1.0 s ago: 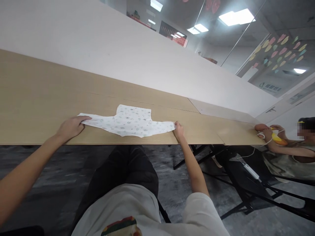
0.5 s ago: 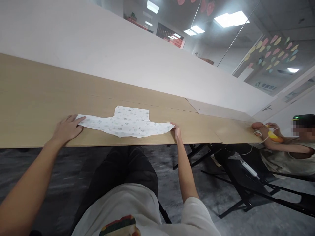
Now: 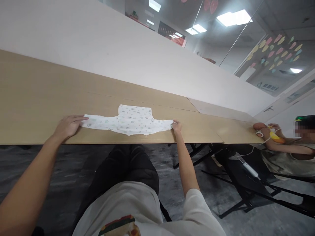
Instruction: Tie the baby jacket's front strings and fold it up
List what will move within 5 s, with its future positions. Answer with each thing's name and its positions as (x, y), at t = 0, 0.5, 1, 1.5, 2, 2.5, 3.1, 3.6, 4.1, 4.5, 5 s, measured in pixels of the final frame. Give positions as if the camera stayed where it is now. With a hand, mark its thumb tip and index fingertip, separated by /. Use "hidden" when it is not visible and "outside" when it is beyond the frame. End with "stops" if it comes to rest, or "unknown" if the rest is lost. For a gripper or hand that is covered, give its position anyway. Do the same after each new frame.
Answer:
left hand: (81, 121)/(87, 120) (81, 119)/(85, 120) (84, 119)/(85, 120) (84, 119)/(85, 119) (83, 119)/(78, 117) (84, 119)/(80, 118) (87, 114)/(84, 111) (143, 115)/(142, 110) (130, 125)/(131, 125) (124, 125)/(126, 124) (117, 125)/(119, 124)
right hand: (173, 123)/(172, 121) (140, 118)/(134, 115) (132, 123)/(128, 117) (126, 124)/(127, 119) (151, 129)/(149, 127) (150, 131)/(148, 126) (149, 129)/(148, 126) (138, 105)/(135, 109) (143, 123)/(142, 115) (146, 125)/(143, 124) (157, 124)/(152, 126)

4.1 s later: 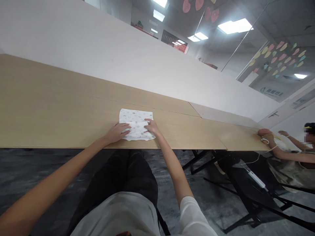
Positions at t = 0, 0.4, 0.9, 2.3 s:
left hand: (131, 130)/(132, 129) (125, 129)/(127, 128) (117, 129)/(120, 128) (119, 117)/(119, 117)
right hand: (144, 127)/(143, 119) (147, 129)/(144, 128) (158, 129)/(153, 130) (153, 122)/(151, 122)

